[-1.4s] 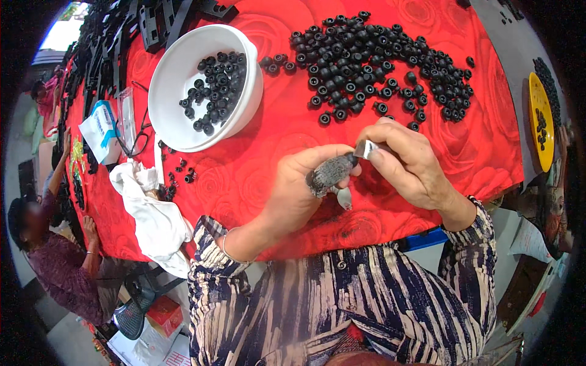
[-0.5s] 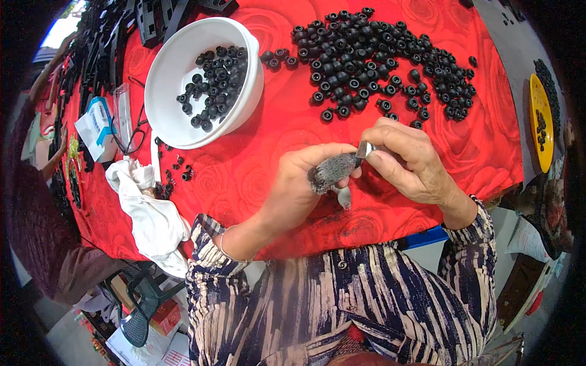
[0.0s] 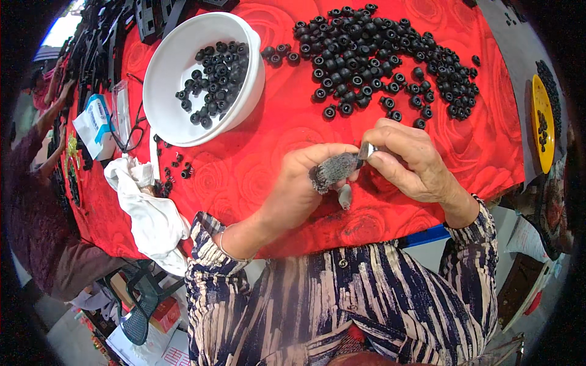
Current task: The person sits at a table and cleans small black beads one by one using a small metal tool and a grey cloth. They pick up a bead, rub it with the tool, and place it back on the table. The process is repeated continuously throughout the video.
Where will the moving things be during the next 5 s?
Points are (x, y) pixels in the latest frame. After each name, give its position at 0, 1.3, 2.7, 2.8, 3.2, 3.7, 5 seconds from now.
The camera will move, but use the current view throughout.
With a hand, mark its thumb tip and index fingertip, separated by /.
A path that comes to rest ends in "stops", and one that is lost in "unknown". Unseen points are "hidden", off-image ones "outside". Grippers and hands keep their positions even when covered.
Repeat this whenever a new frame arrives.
small metal blade: (366, 150) (369, 144) (367, 151) (370, 152) (388, 165) (389, 205) (399, 166)
left hand: (340, 163)/(358, 153) (342, 159)/(358, 147) (345, 160)/(359, 149) (348, 161)/(362, 151) (349, 166)/(365, 155) (349, 166)/(368, 164) (211, 95)/(197, 69)
right hand: (372, 159)/(367, 148) (376, 152)/(373, 143) (372, 159)/(369, 149) (375, 160)/(371, 150) (375, 172)/(371, 142) (374, 178)/(374, 157) (378, 140)/(387, 133)

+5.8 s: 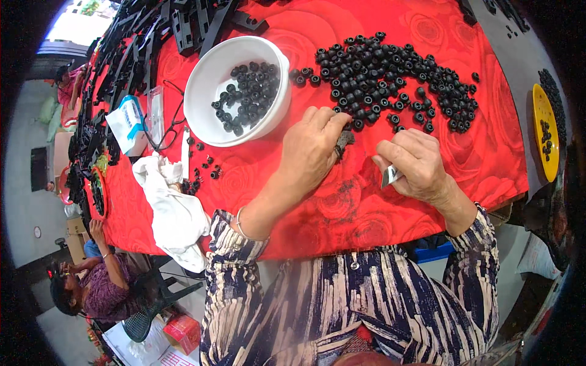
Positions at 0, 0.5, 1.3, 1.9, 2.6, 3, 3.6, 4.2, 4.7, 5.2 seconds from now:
small metal blade: (390, 176) (395, 173) (394, 200) (390, 198) (395, 199) (398, 203) (407, 187) (378, 151) stops
black plastic bead: (347, 127) (370, 162) (373, 176) (373, 173) (373, 165) (373, 173) (369, 159) (367, 160) (368, 162) (370, 165)
left hand: (345, 139)/(345, 119) (356, 160)/(370, 158) (366, 178)/(378, 176) (366, 176)/(379, 171) (359, 170)/(373, 159) (360, 176)/(374, 166) (358, 166)/(369, 155) (357, 169)/(368, 153) (354, 168)/(369, 155) (353, 166)/(370, 155)
right hand: (378, 162)/(384, 151) (378, 170)/(373, 148) (375, 188)/(373, 161) (373, 187)/(374, 160) (376, 180)/(377, 158) (374, 186)/(375, 163) (381, 176)/(384, 152) (384, 161)/(380, 148) stops

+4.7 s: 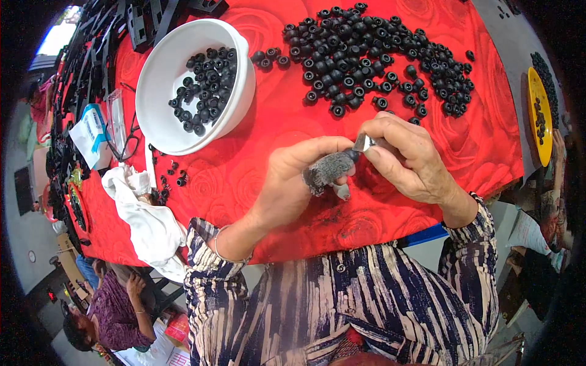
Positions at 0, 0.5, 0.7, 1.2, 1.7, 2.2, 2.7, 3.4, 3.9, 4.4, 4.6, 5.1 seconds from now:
small metal blade: (363, 143) (364, 146) (364, 147) (365, 149) (364, 151) (370, 137) (364, 144) (363, 147) (373, 174) (385, 201) (384, 196) (388, 157)
left hand: (337, 162)/(353, 146) (335, 160)/(355, 146) (333, 161)/(355, 146) (334, 161)/(355, 147) (336, 162)/(355, 150) (330, 157)/(349, 145) (331, 158)/(352, 145) (334, 157)/(354, 149) (348, 172)/(366, 161) (348, 173)/(361, 157) (346, 168)/(360, 151) (351, 166)/(358, 140)
right hand: (371, 154)/(366, 140) (372, 155)/(365, 142) (372, 157)/(365, 143) (372, 157)/(365, 143) (370, 162)/(363, 149) (376, 148)/(370, 134) (371, 152)/(365, 141) (371, 155)/(366, 144) (363, 178)/(360, 149) (364, 177)/(365, 154) (360, 173)/(364, 153) (359, 164)/(364, 145)

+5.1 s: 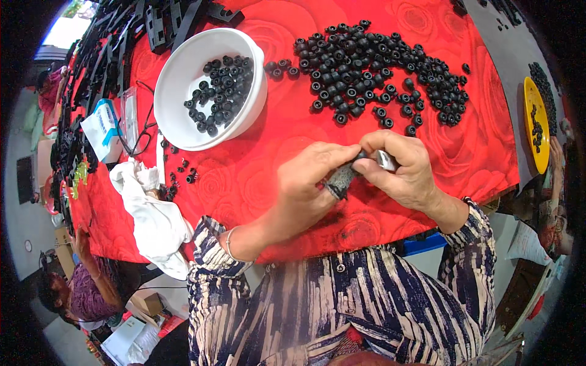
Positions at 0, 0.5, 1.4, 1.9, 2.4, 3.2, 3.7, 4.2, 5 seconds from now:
small metal blade: (385, 161) (393, 193) (365, 149) (361, 149) (362, 156) (380, 204) (393, 122) (384, 136) (378, 195)
black plastic bead: (361, 156) (360, 179) (353, 159) (353, 160) (354, 168) (359, 168) (315, 133) hidden hidden
black plastic bead: (386, 123) (386, 123) (386, 123) (386, 123) (386, 123) (386, 123) (379, 126) (372, 130) (363, 179)
left hand: (352, 169)/(358, 145) (347, 176)/(359, 175) (336, 163)/(352, 149) (336, 166)/(354, 151) (336, 169)/(354, 158) (345, 171)/(359, 163) (312, 146)/(312, 126) (208, 101)/(205, 74) (349, 177)/(359, 174)
right hand: (359, 168)/(364, 151) (363, 190)/(356, 164) (374, 153)/(365, 146) (369, 155)/(364, 148) (367, 163)/(364, 154) (359, 181)/(365, 161) (389, 122)/(394, 111) (382, 139)/(387, 128) (358, 192)/(360, 169)

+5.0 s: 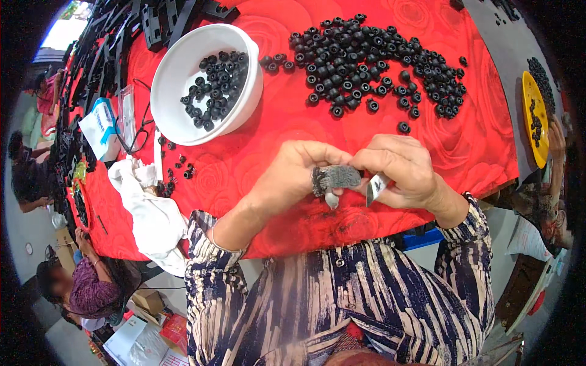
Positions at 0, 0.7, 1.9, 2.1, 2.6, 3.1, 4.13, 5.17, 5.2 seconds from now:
small metal blade: (375, 188) (391, 194) (363, 144) (362, 146) (362, 149) (366, 154) (352, 145) (372, 181) (375, 183)
black plastic bead: (360, 172) (361, 169) (354, 158) (354, 159) (353, 160) (344, 150) (344, 152) (354, 154) (354, 155)
left hand: (346, 170)/(355, 167) (349, 170)/(365, 164) (339, 166)/(356, 153) (340, 166)/(356, 152) (337, 167)/(355, 154) (328, 154)/(343, 142) (328, 161)/(346, 146) (345, 166)/(358, 153) (345, 165)/(357, 153)
right hand: (355, 186)/(356, 162) (360, 180)/(360, 156) (369, 151)/(365, 143) (368, 153)/(365, 145) (367, 155)/(363, 149) (369, 159)/(366, 153) (359, 152)/(356, 142) (359, 169)/(360, 146) (359, 170)/(361, 147)

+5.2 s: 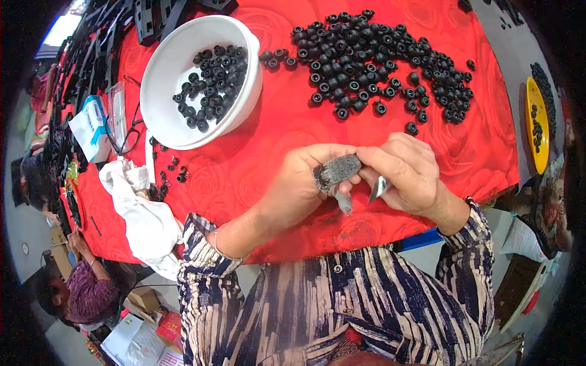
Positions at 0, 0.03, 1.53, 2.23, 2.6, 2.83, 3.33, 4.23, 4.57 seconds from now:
small metal blade: (378, 188) (380, 191) (355, 164) (383, 201) (379, 120) (379, 109) (380, 131) (349, 137) (349, 137)
black plastic bead: (359, 159) (359, 160) (340, 142) (358, 165) (346, 148) (265, 94) hidden hidden hidden
black plastic bead: (412, 128) (412, 128) (412, 128) (412, 128) (398, 124) (389, 122) (370, 117) (331, 131) (332, 131)
left hand: (350, 171)/(363, 158) (349, 171)/(362, 158) (325, 150)/(342, 137) (344, 173)/(356, 162) (338, 166)/(340, 142) (273, 108)/(255, 87) (234, 94)/(229, 72) (313, 126)/(330, 125) (316, 131)/(333, 134)
right hand: (363, 175)/(367, 152) (363, 176)/(368, 153) (364, 165)/(359, 156) (360, 179)/(364, 162) (379, 121)/(383, 100) (381, 112)/(386, 94) (369, 126)/(380, 114) (334, 151)/(333, 132) (333, 153)/(331, 132)

